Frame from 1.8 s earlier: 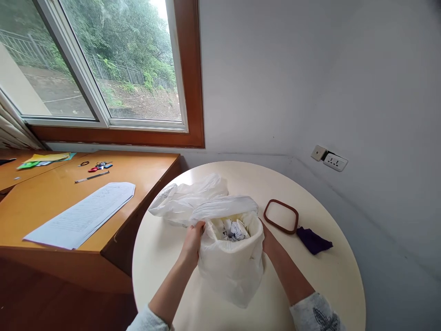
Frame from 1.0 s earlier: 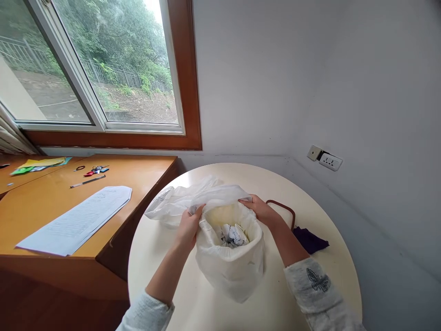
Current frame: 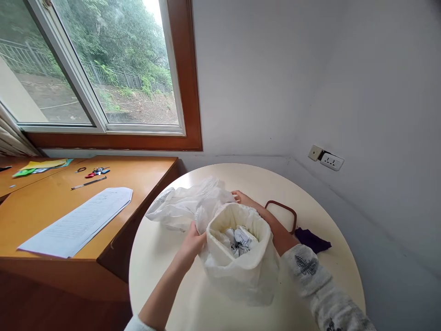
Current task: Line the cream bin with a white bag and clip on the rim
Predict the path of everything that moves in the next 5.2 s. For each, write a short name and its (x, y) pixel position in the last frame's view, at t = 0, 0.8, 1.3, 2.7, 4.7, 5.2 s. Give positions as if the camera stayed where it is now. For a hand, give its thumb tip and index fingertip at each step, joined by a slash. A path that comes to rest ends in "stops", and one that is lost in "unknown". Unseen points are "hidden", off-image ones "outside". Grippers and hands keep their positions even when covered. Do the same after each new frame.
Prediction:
small cream bin: (238, 250) (242, 260) (246, 266) (246, 266) (253, 268) (255, 270)
white bin liner bag: (238, 264) (246, 284) (247, 301) (245, 301) (250, 295) (255, 304)
left hand: (217, 231)/(209, 216) (232, 213)/(236, 216) (227, 217)/(213, 228) (229, 226)/(244, 215) (220, 216)/(236, 216) unknown

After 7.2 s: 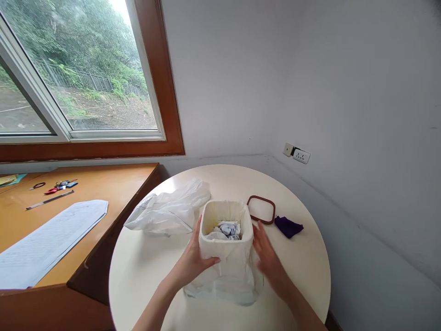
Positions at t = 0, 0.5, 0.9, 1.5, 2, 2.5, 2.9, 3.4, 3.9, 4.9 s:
brown bin rim: (261, 210) (262, 212) (270, 201) (232, 218) (234, 214) (229, 216) (228, 217) (227, 219) (228, 220) (232, 221)
left hand: (217, 258)/(200, 215) (214, 249)/(214, 240) (215, 240)/(213, 226) (204, 208)/(205, 193) (216, 223)/(218, 212) (216, 234)/(214, 226) (216, 232)/(215, 226) (214, 236)/(213, 228) (212, 235)/(213, 231) (233, 218)/(231, 197)
right hand: (254, 255)/(258, 222) (261, 225)/(258, 226) (268, 219)/(266, 219) (256, 243)/(247, 238) (263, 224)/(255, 206) (256, 221)/(249, 205) (255, 222)/(248, 208) (255, 226)/(247, 214) (255, 225)/(246, 218) (247, 225)/(244, 218)

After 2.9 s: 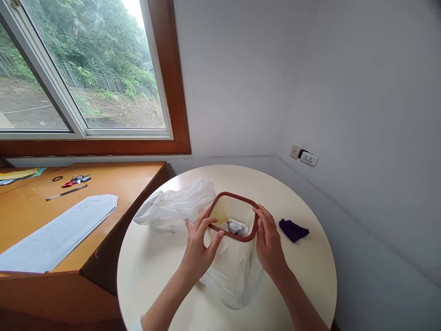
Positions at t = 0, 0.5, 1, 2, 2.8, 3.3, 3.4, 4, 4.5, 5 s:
small cream bin: (232, 241) (232, 241) (232, 241) (232, 241) (237, 235) (243, 234) (242, 231) (216, 191) (208, 182) (209, 182)
white bin liner bag: (231, 267) (231, 267) (231, 267) (231, 267) (227, 262) (228, 254) (228, 252) (211, 205) (203, 194) (209, 193)
brown bin rim: (233, 216) (232, 219) (233, 220) (236, 221) (238, 222) (246, 219) (244, 215) (216, 179) (207, 170) (209, 170)
crumpled white plastic bag: (173, 206) (173, 206) (173, 206) (173, 206) (173, 206) (173, 206) (168, 209) (166, 214) stops
left hand: (220, 231)/(219, 225) (219, 234)/(217, 227) (216, 233)/(217, 230) (238, 218)/(237, 197) (239, 214)/(236, 194) (198, 196)/(197, 188) (184, 205)/(179, 195) (180, 227)/(175, 219) (180, 225)/(175, 218) (178, 221)/(175, 213)
right hand: (259, 223)/(253, 209) (259, 227)/(252, 215) (259, 225)/(251, 219) (251, 225)/(249, 219) (243, 242)/(244, 228) (235, 244)/(245, 245) (233, 237)/(241, 238) (204, 190)/(210, 189) (196, 178)/(202, 177) (232, 201)/(230, 195)

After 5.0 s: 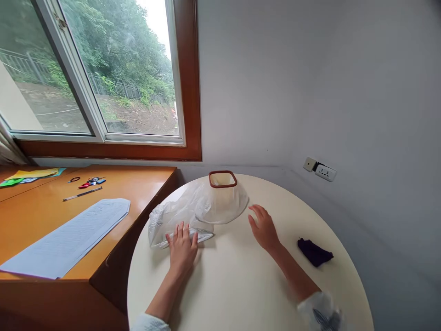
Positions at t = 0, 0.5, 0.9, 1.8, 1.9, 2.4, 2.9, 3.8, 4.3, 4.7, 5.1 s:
purple cloth: (314, 252) (311, 249) (260, 243) (242, 258) (239, 254) (227, 238) (226, 235) stops
left hand: (193, 233)/(189, 224) (208, 238)/(210, 230) (237, 241)/(242, 239) (244, 247)/(246, 246) (242, 244)/(242, 243) (222, 232)/(217, 229) (221, 237)/(222, 238) (246, 301)/(248, 266) (247, 300)/(249, 265) (249, 299)/(250, 264) (251, 298)/(250, 263)
right hand: (252, 216)/(249, 209) (309, 255)/(310, 255) (274, 236)/(268, 240) (248, 252)/(244, 243) (248, 250)/(244, 239) (236, 236)/(234, 224) (246, 233)/(241, 225) (266, 293)/(258, 265) unknown

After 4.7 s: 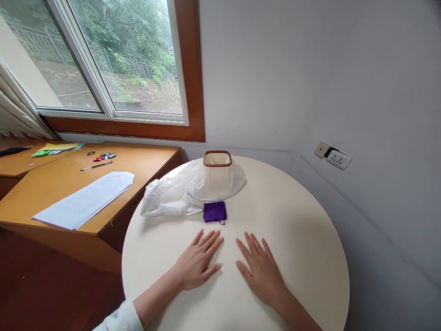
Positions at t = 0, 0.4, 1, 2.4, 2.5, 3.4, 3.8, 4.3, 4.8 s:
brown bin rim: (218, 158) (218, 158) (218, 158) (218, 158) (218, 158) (218, 158) (218, 158) (217, 160) (228, 163)
left hand: (219, 267)/(225, 238) (221, 267)/(226, 238) (218, 263)/(224, 237) (215, 262)/(222, 237) (214, 263)/(222, 238) (209, 250)/(218, 243) (218, 224)/(224, 220) (211, 220)/(215, 223) (210, 222)/(215, 223)

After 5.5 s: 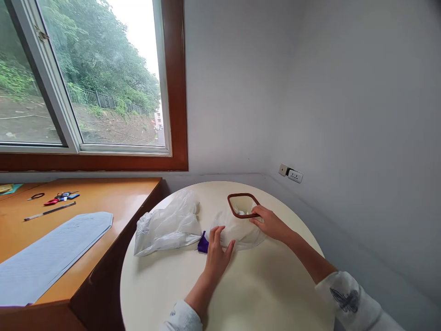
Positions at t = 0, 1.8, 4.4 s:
small cream bin: (242, 218) (241, 233) hidden
white bin liner bag: (236, 230) (240, 248) hidden
brown bin rim: (244, 205) (243, 219) (286, 228)
right hand: (252, 219)/(252, 218) (253, 233)/(255, 233) (282, 237)/(279, 232)

